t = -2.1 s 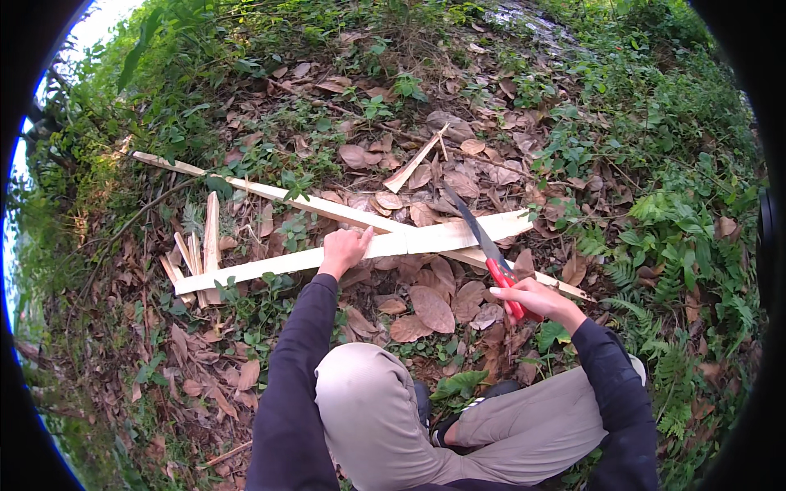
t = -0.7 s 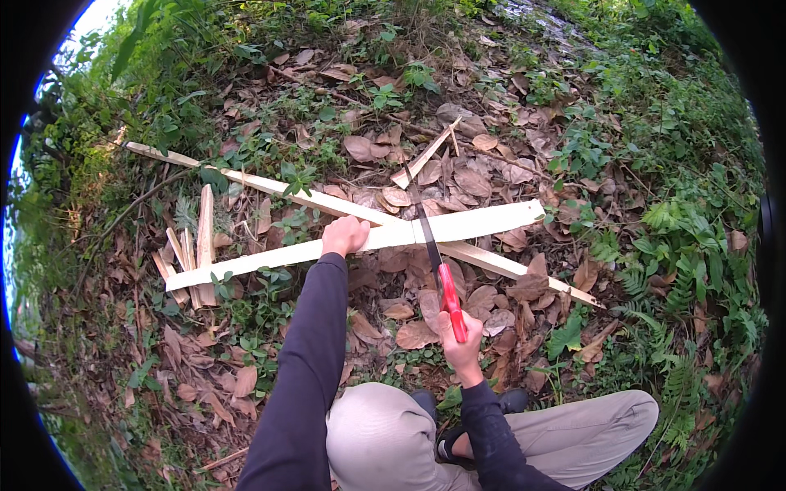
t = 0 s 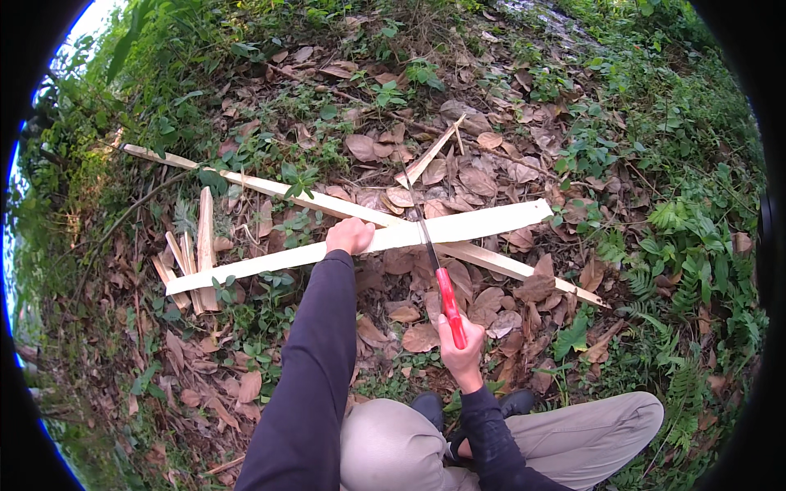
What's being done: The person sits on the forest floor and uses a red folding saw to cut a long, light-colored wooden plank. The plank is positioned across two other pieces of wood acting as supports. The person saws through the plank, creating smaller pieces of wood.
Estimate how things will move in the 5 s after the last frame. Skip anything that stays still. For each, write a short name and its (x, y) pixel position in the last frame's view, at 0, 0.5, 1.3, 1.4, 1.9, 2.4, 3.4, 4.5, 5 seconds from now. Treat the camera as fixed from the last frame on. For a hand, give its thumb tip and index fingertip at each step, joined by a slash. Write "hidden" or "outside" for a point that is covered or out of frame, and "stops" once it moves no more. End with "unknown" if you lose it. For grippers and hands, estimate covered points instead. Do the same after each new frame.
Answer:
red-handled folding saw: (438, 265) (433, 265) (430, 266) (433, 264) (441, 270) (434, 247) (437, 256) (438, 275) (440, 294)
left hand: (370, 225)/(358, 231) (371, 225)/(357, 232) (366, 224)/(354, 232) (369, 224)/(357, 228) (379, 239)/(356, 233) (377, 250)/(352, 239) (358, 258)/(350, 233) (363, 252)/(353, 230) (376, 248)/(369, 239)
right hand: (442, 317)/(446, 329) (435, 314)/(438, 326) (431, 321)/(434, 335) (434, 320)/(437, 334) (442, 319)/(448, 334) (439, 328)/(449, 323) (430, 307)/(442, 320) (431, 326)/(437, 337) (442, 346)/(445, 354)

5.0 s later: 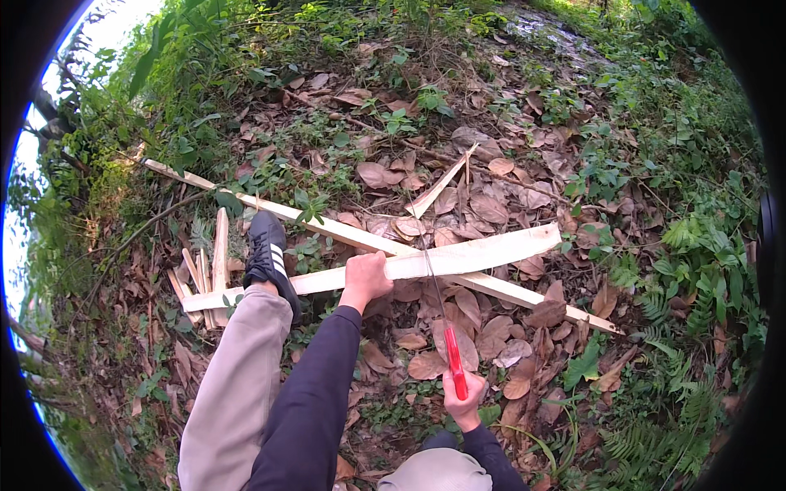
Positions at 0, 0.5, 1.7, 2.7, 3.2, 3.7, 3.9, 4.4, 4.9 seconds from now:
red-handled folding saw: (446, 322) (446, 331) (445, 323) (449, 368) (476, 353) (485, 354) (466, 346) (463, 315) (455, 312)
left hand: (385, 275)/(379, 265) (386, 273)/(379, 263) (381, 243)/(370, 264) (384, 243)/(375, 256) (373, 266)/(375, 250) (381, 266)/(374, 247) (384, 272)/(381, 251) (393, 263)/(399, 249) (395, 258)/(397, 246)
right hand: (445, 374)/(449, 382) (444, 380)/(445, 386) (447, 376)/(448, 382) (447, 421)/(450, 428) (464, 409)/(467, 420) (471, 412)/(475, 420) (460, 397)/(463, 404) (459, 368)/(463, 378) (448, 363)/(454, 375)

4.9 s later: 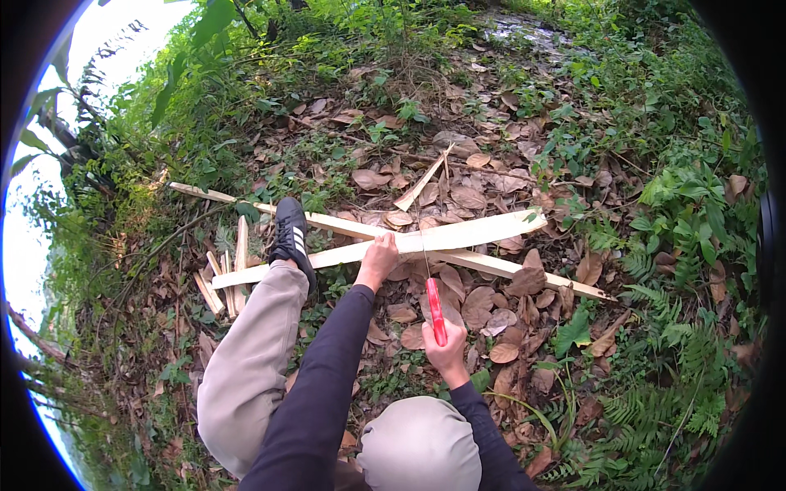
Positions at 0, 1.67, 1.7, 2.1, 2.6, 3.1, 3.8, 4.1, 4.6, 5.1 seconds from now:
red-handled folding saw: (430, 276) (433, 270) (434, 266) (428, 262) (427, 241) (453, 294) (431, 249) (432, 254) (427, 252) (433, 269)
long, wide pale wooden plank: (386, 247) (382, 240) (382, 237) (381, 240) (381, 238) (381, 236) (385, 231) stops
left hand: (388, 247)/(389, 236) (403, 235)/(396, 231) (404, 234)/(396, 230) (397, 235)/(398, 230) (404, 235)/(397, 230) (409, 234)/(394, 227) (422, 241)/(396, 218) (403, 217)/(396, 222) (402, 216)/(396, 221) (401, 217)/(396, 229)
right hand: (428, 322)/(435, 335) (434, 312)/(439, 321) (435, 310)/(440, 319) (428, 310)/(432, 318) (429, 284)/(435, 297) (448, 346)/(451, 352) (435, 293)/(439, 303) (433, 298)/(437, 306) (428, 299)/(431, 305) (430, 315)/(434, 323)

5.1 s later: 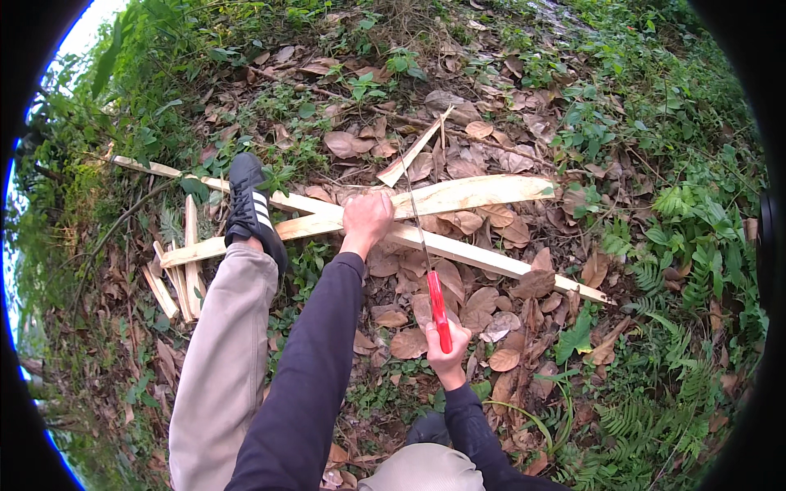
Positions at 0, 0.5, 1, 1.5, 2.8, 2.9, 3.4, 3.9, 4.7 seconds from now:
red-handled folding saw: (431, 269) (438, 302) (442, 309) (419, 234) (425, 264) (428, 266) (431, 267) (427, 264) (435, 312)
left hand: (387, 195)/(379, 208) (385, 198)/(378, 208) (384, 191)/(378, 201) (386, 197)/(377, 203) (385, 194)/(377, 208) (385, 194)/(376, 207) (396, 219)/(383, 197) (377, 227)/(376, 207) (382, 216)/(379, 201)
right hand: (428, 327)/(433, 335) (436, 363)/(440, 368) (436, 354)/(438, 357) (419, 290)/(423, 297) (424, 322)/(427, 328) (427, 319)/(430, 327) (430, 321)/(433, 330) (423, 322)/(430, 331) (436, 358)/(439, 366)

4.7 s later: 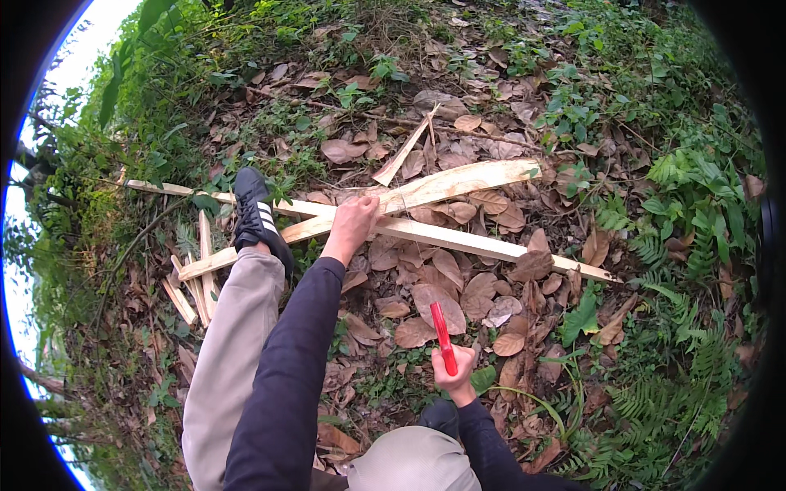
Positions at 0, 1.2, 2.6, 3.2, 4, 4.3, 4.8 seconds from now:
red-handled folding saw: (434, 300) (437, 315) (433, 278) (436, 324) (427, 271) (421, 223) (417, 234)
left hand: (380, 214)/(377, 200) (380, 218)/(374, 205) (361, 202)/(353, 202) (361, 199)/(354, 202) (359, 205)/(353, 204) (355, 196)/(348, 196) (364, 188)/(359, 191)
right hand: (436, 344)/(441, 351) (438, 357)/(441, 363) (433, 332)/(438, 342) (435, 371)/(439, 375) (429, 328)/(434, 337) (433, 272)/(437, 284) (418, 287)/(426, 297)

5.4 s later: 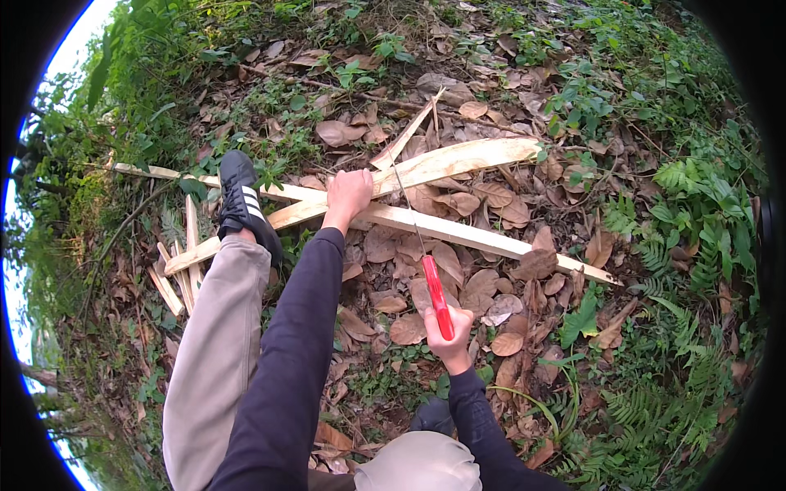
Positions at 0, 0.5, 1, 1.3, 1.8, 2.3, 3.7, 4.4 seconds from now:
red-handled folding saw: (426, 254) (435, 326) (431, 296) (435, 313) (413, 240) (421, 230) (415, 220) (408, 222)
long, wide pale wooden plank: (355, 191) (354, 203) (355, 197) (349, 195) (351, 207) (356, 208) (359, 206) (353, 208)
left hand: (368, 173)/(362, 187) (368, 172)/(362, 185) (365, 176)/(361, 187) (361, 173)/(356, 184) (367, 174)/(361, 185) (367, 177)/(363, 179) (367, 191)/(361, 196) (375, 186)/(371, 187)
right hand: (429, 321)/(436, 333) (436, 371)/(441, 381) (434, 350)/(438, 358) (436, 356)/(437, 362) (425, 301)/(430, 313) (426, 285)/(433, 298) (416, 280)/(423, 293) (410, 282)/(420, 293)

